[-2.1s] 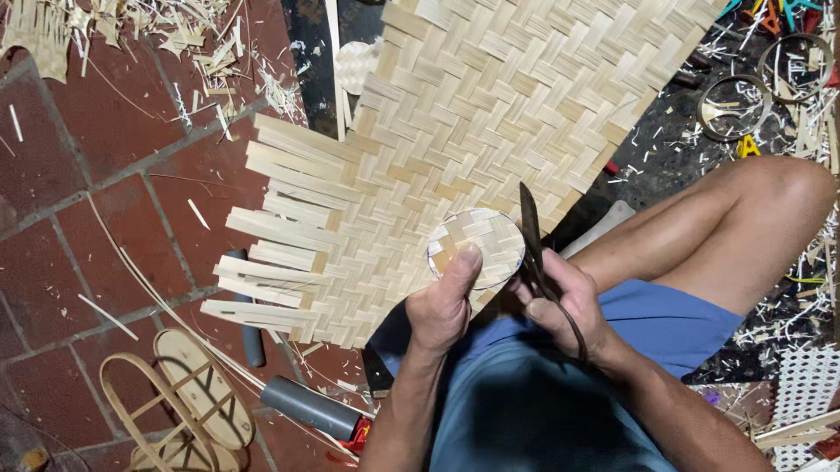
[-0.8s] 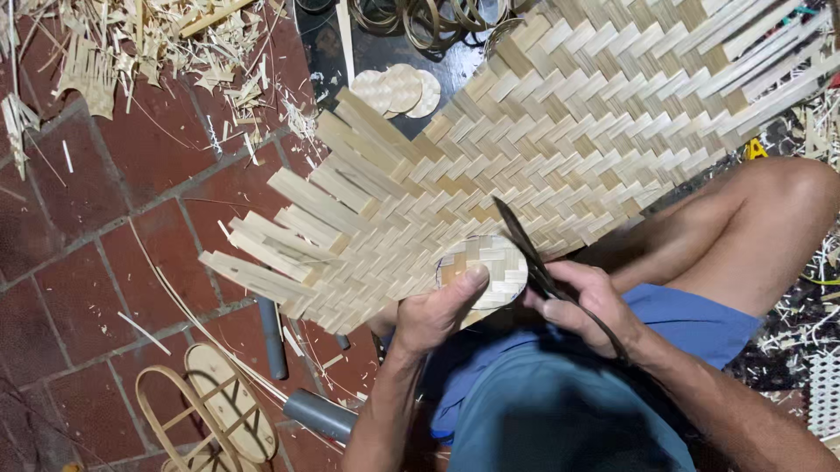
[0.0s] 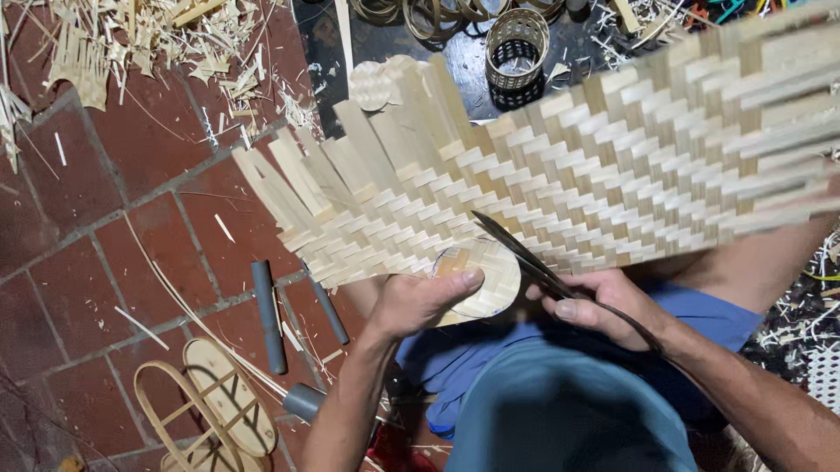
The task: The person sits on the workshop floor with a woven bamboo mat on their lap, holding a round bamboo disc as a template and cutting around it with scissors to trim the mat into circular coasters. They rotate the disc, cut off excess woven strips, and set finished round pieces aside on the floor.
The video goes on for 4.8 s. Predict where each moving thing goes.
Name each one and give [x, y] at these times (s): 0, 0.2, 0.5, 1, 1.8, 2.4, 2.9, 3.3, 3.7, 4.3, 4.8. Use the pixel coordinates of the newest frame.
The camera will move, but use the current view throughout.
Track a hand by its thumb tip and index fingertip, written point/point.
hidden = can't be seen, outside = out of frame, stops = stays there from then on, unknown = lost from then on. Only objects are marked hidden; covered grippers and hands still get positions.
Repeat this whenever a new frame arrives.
large dark metal scissors: [545, 273] [543, 273] [554, 293] [554, 300] [548, 303] [540, 307] [538, 311] [535, 299] [555, 286] [523, 197] [582, 181]
woven bamboo mat: [538, 177] [535, 179] [526, 204] [511, 206] [510, 224] [505, 226] [489, 224] [486, 216] [446, 199] [446, 162] [518, 76]
round woven template disc: [476, 277] [475, 278] [476, 289] [476, 299] [478, 316] [476, 319] [480, 331] [473, 323] [447, 308] [459, 267] [472, 211]
left hand: [472, 277]/[487, 265] [470, 279]/[481, 270] [473, 287]/[489, 280] [474, 297]/[494, 289] [474, 314]/[490, 304] [471, 319]/[483, 290] [474, 331]/[486, 300] [470, 326]/[478, 309] [445, 303]/[456, 274] [446, 263]/[437, 262] [427, 258]/[405, 207]
right hand: [557, 311]/[535, 297] [557, 312]/[536, 301] [631, 326]/[533, 314] [622, 326]/[538, 321] [585, 315]/[543, 333] [596, 343]/[526, 322] [595, 345]/[531, 328] [583, 327]/[540, 319] [601, 322]/[555, 299] [491, 256]/[498, 222] [511, 212]/[534, 183]

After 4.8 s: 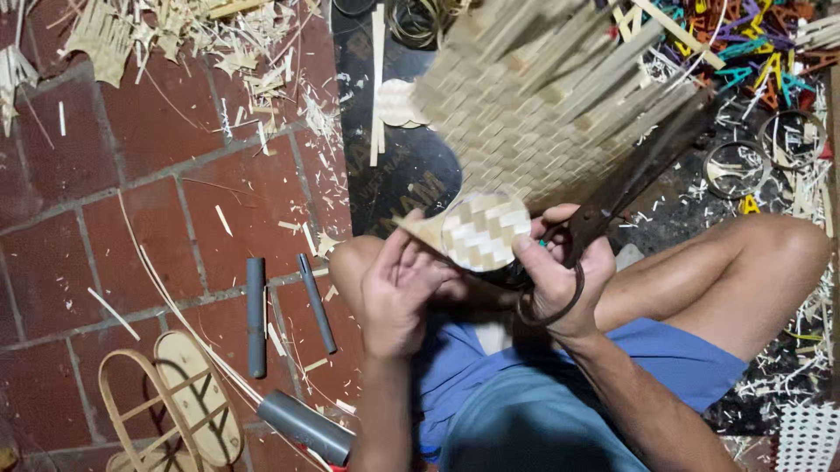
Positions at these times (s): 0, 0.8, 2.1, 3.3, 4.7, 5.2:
large dark metal scissors: [593, 216] [550, 247] [553, 295] [557, 285] [559, 302] [555, 300]
woven bamboo mat: [545, 111] [482, 102] [643, 189] [642, 259] [550, 149] [550, 149]
round woven template disc: [484, 232] [418, 211] [482, 282] [500, 287] [498, 325] [489, 328]
left hand: [435, 273]/[416, 221] [419, 209]/[412, 194] [489, 284]/[492, 265] [508, 300]/[519, 290] [502, 341]/[497, 325] [486, 340]/[481, 323]
right hand: [522, 238]/[547, 214] [510, 275]/[514, 235] [577, 345]/[533, 328] [574, 341]/[550, 315] [573, 351]/[541, 305] [575, 344]/[549, 291]

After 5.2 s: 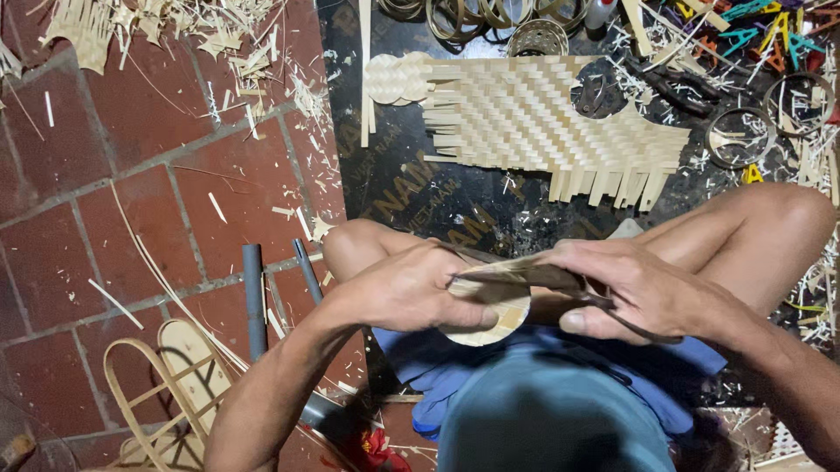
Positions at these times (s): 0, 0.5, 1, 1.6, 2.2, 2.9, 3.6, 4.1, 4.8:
large dark metal scissors: [551, 277] [585, 210] [615, 210] [555, 254] [556, 264] [574, 234] [544, 228] [559, 227] [657, 258]
round woven template disc: [484, 307] [488, 256] [483, 217] [498, 240] [492, 254] [493, 265] [505, 266] [512, 259] [594, 282]
round woven bamboo coaster: hidden hidden hidden hidden hidden hidden [507, 286] [487, 277] [388, 88]
left hand: [480, 319]/[476, 302] [484, 264]/[488, 255] [489, 217]/[496, 201] [503, 239]/[506, 224] [504, 260]/[512, 244] [508, 269]/[513, 252] [472, 271]/[494, 267] [468, 279]/[473, 253] [493, 94]/[485, 77]
right hand: [572, 321]/[545, 269] [523, 261]/[536, 225] [535, 255]/[554, 217] [536, 294]/[528, 258] [548, 301]/[544, 262] [551, 279]/[550, 238] [534, 261]/[517, 258] [538, 255]/[540, 237] [620, 290]/[622, 271]

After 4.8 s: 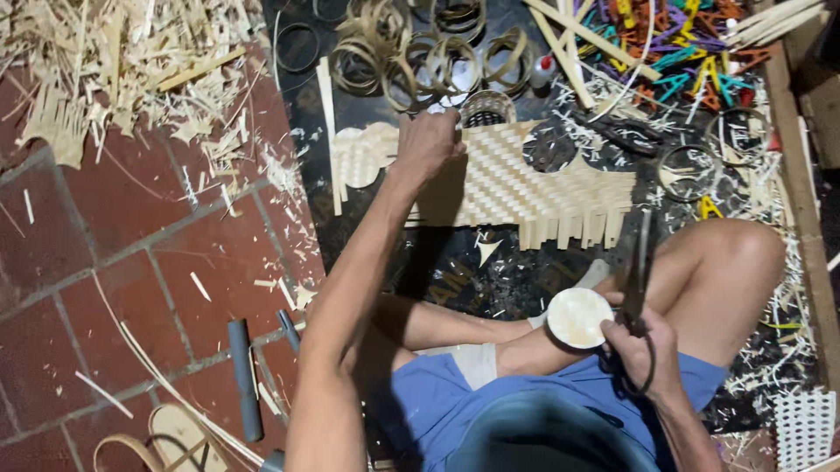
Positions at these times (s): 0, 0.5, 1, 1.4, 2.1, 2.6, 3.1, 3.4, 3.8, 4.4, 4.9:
large dark metal scissors: [637, 288] [712, 282] [637, 273] [587, 292] [630, 326] [614, 279] [633, 166] [557, 215] [541, 218] [530, 211] [525, 205]
woven bamboo mat: [512, 181] [534, 212] [580, 195] [571, 231] [488, 198] [410, 178] [508, 185] [516, 200] [518, 241] [486, 203] [481, 203]
round woven template disc: [580, 317] [613, 307] [567, 303] [549, 314] [493, 253] [468, 237] [500, 290] [507, 293] [500, 307] [491, 308] [494, 301]
left hand: [458, 146]/[449, 130] [475, 192]/[474, 188] [514, 308]/[532, 298] [516, 329]/[526, 314] [475, 290]/[476, 284] [464, 284]/[450, 267] [474, 313]/[468, 277] [483, 314]/[480, 290] [456, 323]/[476, 298] [492, 306]/[498, 285] [490, 306]/[497, 282]
right hand: [605, 324]/[605, 303] [651, 316]/[649, 292] [603, 312]/[615, 274] [576, 317]/[585, 282] [574, 342]/[593, 317] [543, 283]/[578, 252] [570, 232]/[616, 139] [532, 280]/[573, 195] [524, 288]/[553, 206] [518, 279]/[536, 194] [521, 271]/[537, 184]

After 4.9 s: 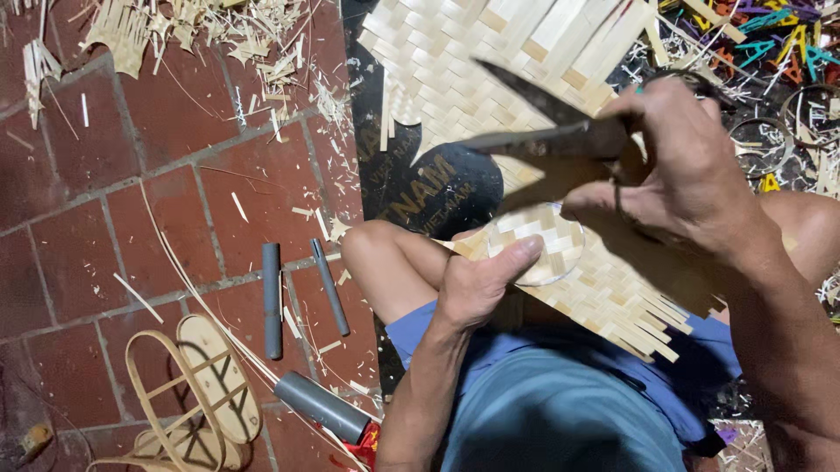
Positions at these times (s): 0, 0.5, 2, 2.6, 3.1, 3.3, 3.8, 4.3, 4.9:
large dark metal scissors: [591, 139] [578, 222] [531, 253] [530, 263] [548, 269] [555, 268] [557, 275] [552, 277] [558, 287]
woven bamboo mat: [545, 131] [387, 96] [441, 133] [448, 134] [457, 135] [469, 126] [485, 113] [508, 111] [567, 112]
round woven template disc: [534, 244] [423, 173] [473, 230] [471, 241] [484, 251] [490, 246] [490, 258] [490, 268] [485, 285]
left hand: [530, 247]/[539, 227] [410, 187]/[427, 156] [461, 233]/[466, 224] [457, 244]/[462, 229] [472, 256]/[479, 246] [485, 247]/[489, 241] [483, 256]/[493, 250] [487, 260]/[499, 256] [480, 281]/[481, 264]
right hand: [572, 210]/[609, 115] [558, 288]/[547, 218] [546, 303]/[505, 268] [539, 304]/[513, 300] [608, 317]/[510, 272] [600, 315]/[515, 273] [604, 326]/[539, 302] [588, 321]/[537, 307] [595, 336]/[537, 292]

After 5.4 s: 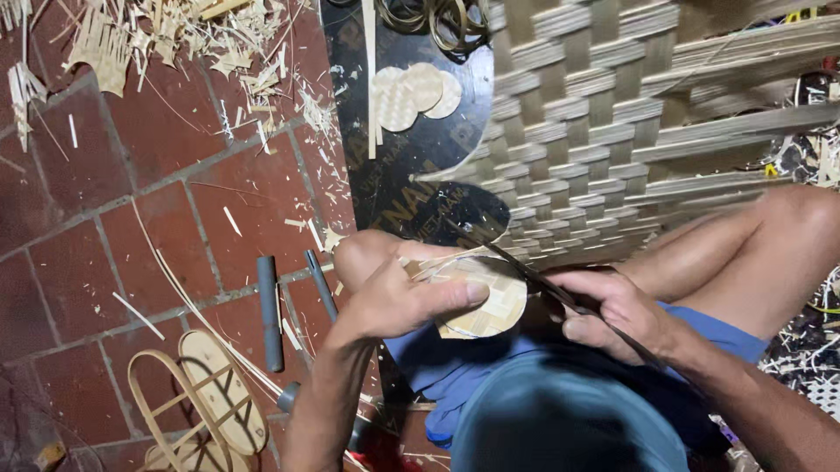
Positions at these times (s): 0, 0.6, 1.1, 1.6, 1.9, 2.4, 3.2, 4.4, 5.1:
large dark metal scissors: [551, 288] [542, 290] [550, 287] [584, 284] [562, 222] [636, 222] [546, 261] [569, 259] [563, 259]
woven bamboo mat: [617, 144] [677, 156] [685, 163] [598, 155] stops
round woven template disc: [478, 296] [474, 307] [482, 307] [485, 292] [499, 281] [522, 233] [489, 230] [506, 244] [504, 263]
left hand: [477, 295]/[486, 281] [478, 306]/[481, 297] [484, 312]/[494, 280] [493, 295]/[514, 245] [502, 290]/[496, 272] [527, 232]/[527, 206] [490, 226]/[491, 208] [515, 239]/[526, 228] [518, 261]/[524, 254]
right hand: [570, 330]/[543, 294] [553, 338]/[540, 309] [557, 322]/[542, 289] [616, 359]/[549, 293] [539, 287]/[538, 244] [554, 255]/[574, 219] [541, 308]/[527, 232] [554, 292]/[543, 252] [554, 300]/[545, 267]

